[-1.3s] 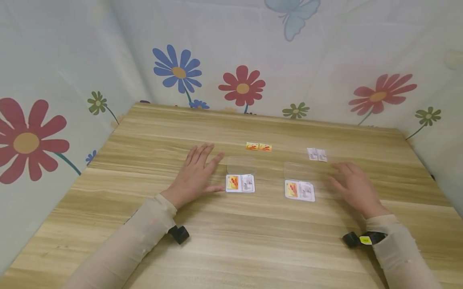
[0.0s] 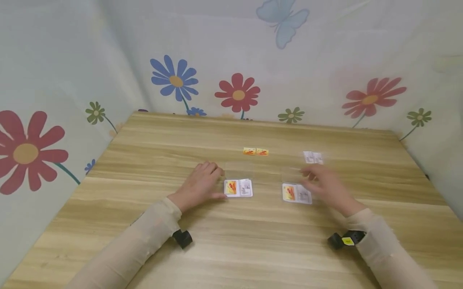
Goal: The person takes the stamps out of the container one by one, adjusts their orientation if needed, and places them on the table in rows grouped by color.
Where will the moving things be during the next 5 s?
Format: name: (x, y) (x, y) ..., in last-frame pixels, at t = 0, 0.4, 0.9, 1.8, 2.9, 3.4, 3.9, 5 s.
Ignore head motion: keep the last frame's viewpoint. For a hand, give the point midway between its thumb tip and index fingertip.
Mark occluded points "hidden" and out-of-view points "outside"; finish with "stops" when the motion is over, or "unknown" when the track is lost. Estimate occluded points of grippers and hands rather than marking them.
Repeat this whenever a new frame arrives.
right hand: (294, 176) (279, 177) (263, 179) (242, 182) (229, 182) (226, 185) (226, 186) (226, 182)

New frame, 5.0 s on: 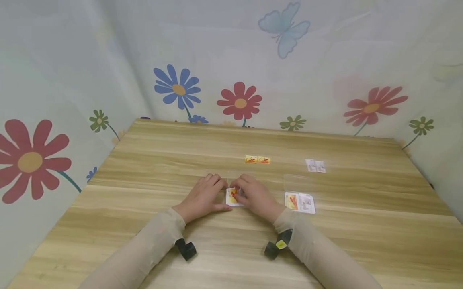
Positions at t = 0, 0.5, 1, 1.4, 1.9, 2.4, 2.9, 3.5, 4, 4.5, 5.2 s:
yellow and red stamp: (234, 195) (233, 197) (233, 194) (236, 188) (238, 182) (242, 177) (248, 170) (255, 165) (259, 163) (265, 161) (272, 159)
right hand: (228, 190) (230, 192) (231, 190) (234, 184) (238, 180) (243, 176) (249, 170) (255, 165) (260, 163) (265, 161) (271, 160)

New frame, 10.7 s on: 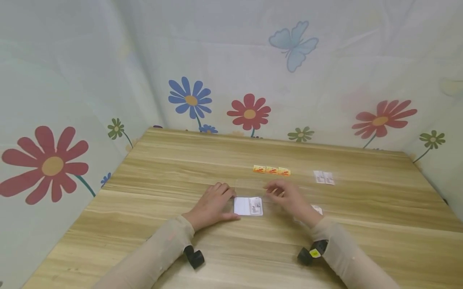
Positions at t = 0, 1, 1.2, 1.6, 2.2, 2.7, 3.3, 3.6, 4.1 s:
right hand: (261, 191) (253, 198) (252, 198) (252, 200) (252, 200) (252, 199) (253, 198) (254, 196) (256, 194)

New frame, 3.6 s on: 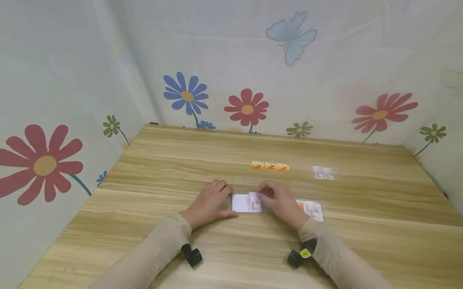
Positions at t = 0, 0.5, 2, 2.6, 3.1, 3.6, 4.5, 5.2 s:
pale pink stamp: (255, 201) (255, 200) (277, 183) (285, 177) (294, 171) (306, 168) (324, 166) (332, 169)
right hand: (252, 193) (254, 192) (275, 175) (284, 168) (291, 163) (302, 159) (319, 157) (327, 160)

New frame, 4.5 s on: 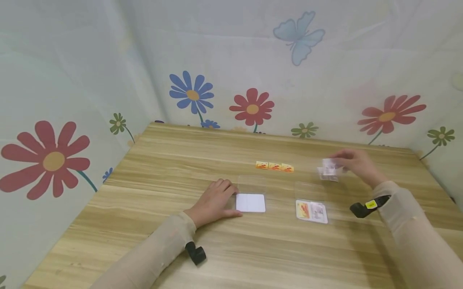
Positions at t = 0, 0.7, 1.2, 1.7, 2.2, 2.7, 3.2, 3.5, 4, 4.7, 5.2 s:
pale pink stamp: (329, 167) (337, 170) (341, 171) (344, 173) stops
left hand: (235, 202) (235, 202) (235, 202) (235, 202) (235, 202) (235, 202) (235, 202) (236, 202) (236, 202) (239, 198) (250, 196)
right hand: (324, 158) (332, 161) (335, 163) (337, 165) (338, 168) (338, 168) (338, 168) (340, 168) (345, 167) stops

